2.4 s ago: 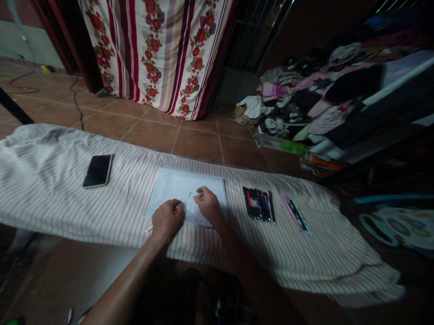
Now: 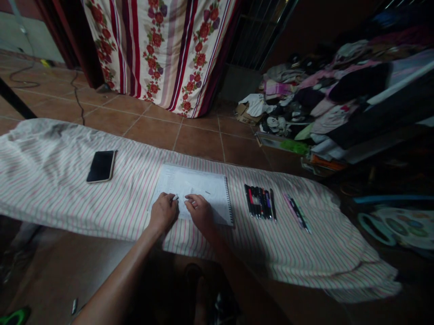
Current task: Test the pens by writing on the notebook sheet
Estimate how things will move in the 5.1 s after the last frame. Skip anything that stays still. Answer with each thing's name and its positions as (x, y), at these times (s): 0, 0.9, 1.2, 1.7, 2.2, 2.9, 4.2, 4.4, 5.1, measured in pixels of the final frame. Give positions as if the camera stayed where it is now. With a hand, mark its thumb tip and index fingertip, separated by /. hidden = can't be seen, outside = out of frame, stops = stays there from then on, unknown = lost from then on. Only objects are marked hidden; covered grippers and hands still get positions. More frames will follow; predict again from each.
white pen: (174, 200) (171, 200) (173, 200) (175, 197) (181, 205) (175, 214) (175, 201) (175, 200) (181, 203)
thin pen ink refill: hidden hidden hidden hidden hidden hidden (204, 181) (205, 189) (205, 197)
left hand: (174, 200)/(175, 197) (172, 200)/(171, 197) (174, 200)/(174, 196) (175, 200)/(179, 191) (180, 209)/(183, 205) (174, 211)/(183, 202) (174, 208)/(175, 200) (173, 207)/(175, 200) (175, 209)/(181, 202)
right hand: (188, 202)/(186, 198) (196, 188)/(193, 185) (205, 186)/(202, 185) (191, 194)/(188, 194) (192, 196)/(191, 197) (178, 216)/(171, 208) (206, 190)/(206, 188) (212, 190)/(206, 189) (221, 188)/(215, 187)

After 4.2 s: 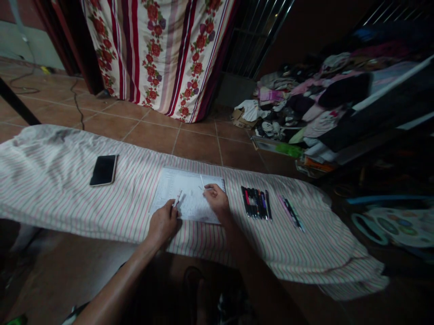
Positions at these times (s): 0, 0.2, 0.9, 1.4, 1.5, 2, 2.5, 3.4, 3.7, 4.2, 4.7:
white pen: (176, 202) (175, 201) (181, 204) (179, 206) (179, 206) (181, 206) (181, 203) (170, 196) (170, 195) (172, 196) (173, 197)
thin pen ink refill: (203, 183) (203, 190) (204, 196) (195, 197) (194, 197) (192, 198) (191, 194) hidden hidden hidden hidden
left hand: (174, 209)/(175, 201) (174, 208)/(175, 201) (176, 209)/(181, 203) (176, 210)/(182, 203) (176, 210)/(182, 203) (178, 210)/(183, 204) (178, 209)/(183, 204) (168, 203)/(173, 198) stops
right hand: (205, 191)/(204, 190) (211, 191)/(205, 190) (218, 188)/(213, 187) (209, 187)/(204, 186) (209, 187)/(204, 186) (202, 191)/(197, 188) (194, 196)/(191, 189) (203, 199)/(201, 198) (199, 198)/(199, 198) (202, 188)/(202, 188) (199, 186)/(199, 186)

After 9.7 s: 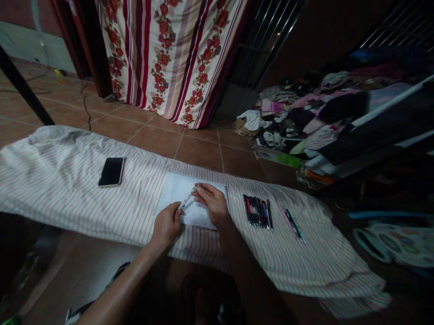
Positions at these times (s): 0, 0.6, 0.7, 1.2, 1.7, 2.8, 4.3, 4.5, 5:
white pen: (185, 201) (185, 201) (185, 201) (185, 201) (185, 202) outside hidden hidden hidden
left hand: (179, 211)/(182, 205) (179, 211)/(182, 204) (179, 211)/(183, 204) (179, 211)/(182, 204) (179, 210)/(183, 203) outside unknown
right hand: (197, 187)/(196, 185) (196, 189)/(195, 187) (196, 189)/(195, 187) (196, 189)/(195, 187) (194, 191)/(194, 189) outside unknown

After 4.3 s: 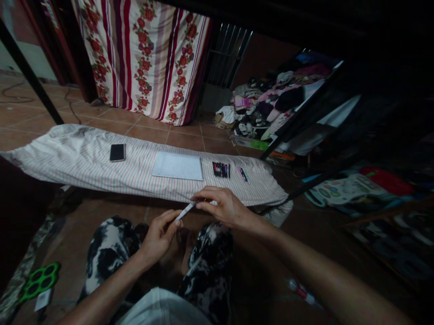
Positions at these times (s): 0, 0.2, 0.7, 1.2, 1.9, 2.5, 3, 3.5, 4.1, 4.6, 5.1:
white pen: (185, 211) (185, 215) (184, 216) (184, 217) (185, 210) (178, 204) (201, 185) (204, 155) (183, 154) stops
left hand: (182, 220)/(188, 215) (182, 222)/(188, 219) (182, 223)/(188, 222) (182, 224)/(187, 225) (186, 220)/(189, 214) (180, 200)/(183, 196) (196, 179)/(198, 178) (180, 175)/(185, 173) (174, 176)/(176, 173) stops
right hand: (196, 204)/(191, 201) (195, 208)/(192, 207) (194, 209)/(192, 208) (194, 208)/(193, 210) (192, 203)/(188, 195) (195, 201)/(190, 188) (196, 186)/(193, 178) (199, 151)/(201, 155) (175, 150)/(176, 152) (173, 153)/(173, 155) (173, 153)/(173, 156)

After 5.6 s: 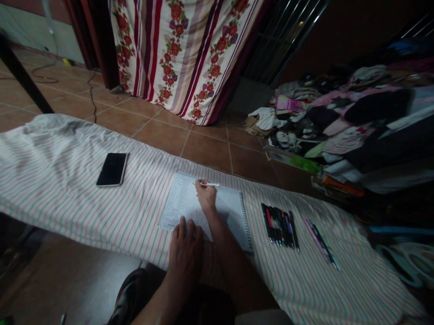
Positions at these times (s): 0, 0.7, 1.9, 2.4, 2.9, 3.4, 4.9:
white pen: (208, 184) (208, 185) (211, 185) (208, 185) (217, 184) (256, 213) (331, 246)
left hand: (196, 241)/(199, 230) (196, 241)/(199, 229) (197, 241)/(199, 230) (197, 241)/(199, 229) (196, 241)/(200, 230) (201, 243)/(203, 235) (214, 250)/(211, 238)
right hand: (198, 182)/(196, 184) (197, 182)/(195, 183) (199, 182)/(198, 184) (197, 182)/(195, 184) (203, 179)/(201, 183) (246, 212)/(245, 212) (325, 248)/(330, 247)

